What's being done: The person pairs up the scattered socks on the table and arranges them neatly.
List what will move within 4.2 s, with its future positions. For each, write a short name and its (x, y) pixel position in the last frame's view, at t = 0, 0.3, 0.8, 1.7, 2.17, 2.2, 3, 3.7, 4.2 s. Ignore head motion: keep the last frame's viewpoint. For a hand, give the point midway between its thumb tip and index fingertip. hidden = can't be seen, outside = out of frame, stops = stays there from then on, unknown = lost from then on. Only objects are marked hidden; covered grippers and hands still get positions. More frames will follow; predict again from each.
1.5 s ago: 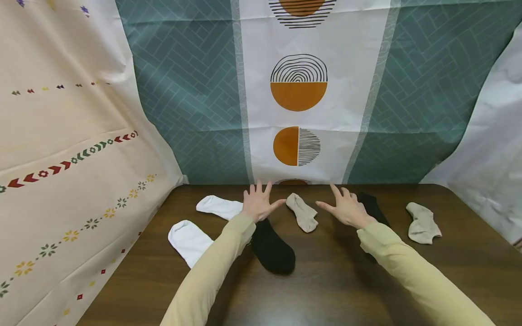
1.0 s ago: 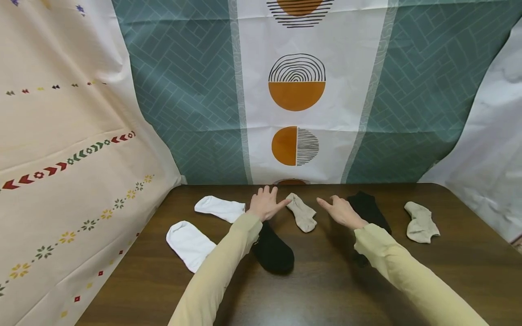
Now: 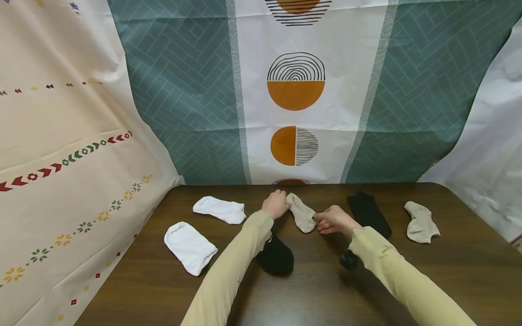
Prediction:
beige ankle sock: (302, 213) (302, 213) (301, 216) (303, 220) (304, 223) (304, 223) (307, 228) stops
left hand: (286, 201) (288, 204) (284, 208) (280, 211) (281, 216) (281, 217) (285, 223) stops
right hand: (314, 218) (312, 222) (310, 226) (318, 222) (320, 219) (320, 219) (323, 221) stops

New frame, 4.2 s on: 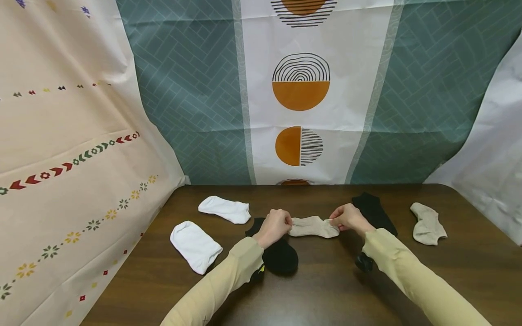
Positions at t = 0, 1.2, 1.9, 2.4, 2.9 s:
left hand: (289, 226) (286, 223) (302, 219) (319, 222) (341, 226)
right hand: (328, 223) (330, 221) (349, 213) (367, 211) (383, 209)

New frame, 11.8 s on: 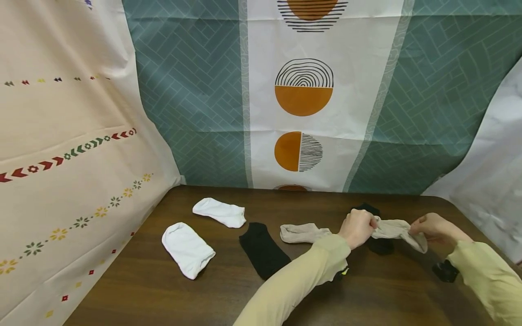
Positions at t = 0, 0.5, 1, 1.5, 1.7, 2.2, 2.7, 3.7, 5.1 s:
beige ankle sock: (399, 231) (389, 228) (378, 224) (366, 223) (362, 222) (351, 220) (338, 217) (311, 222) (306, 228)
left hand: (373, 226) (363, 224) (353, 222) (342, 221) (338, 220) (327, 219) (313, 216) (288, 220) (283, 230)

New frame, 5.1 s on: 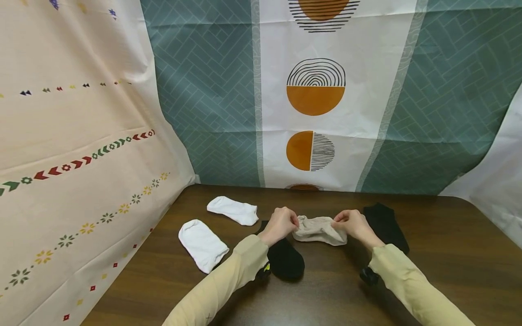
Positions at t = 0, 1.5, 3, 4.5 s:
beige ankle sock: (320, 237) (320, 239) (318, 228) (317, 217)
beige ankle sock: (318, 226) (320, 229) (318, 220) (317, 210)
left hand: (295, 228) (308, 238) (305, 224) (304, 209)
right hand: (331, 224) (329, 236) (326, 226) (324, 215)

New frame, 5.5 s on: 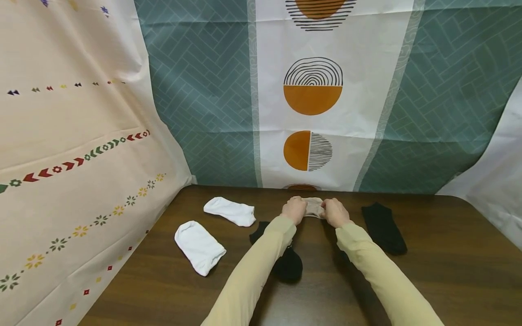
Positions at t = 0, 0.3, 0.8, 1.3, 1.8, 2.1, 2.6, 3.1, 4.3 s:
black ankle sock: (288, 264) (288, 264) (288, 264) (288, 264) (288, 264) (288, 264) (288, 264) (288, 264) (275, 264)
left hand: (301, 207) (301, 206) (301, 205) (300, 205) (281, 200) (271, 202) (263, 213) (263, 234) (269, 268)
right hand: (320, 212) (320, 211) (320, 209) (319, 204) (318, 204) (317, 207) (314, 217) (305, 223) (279, 236)

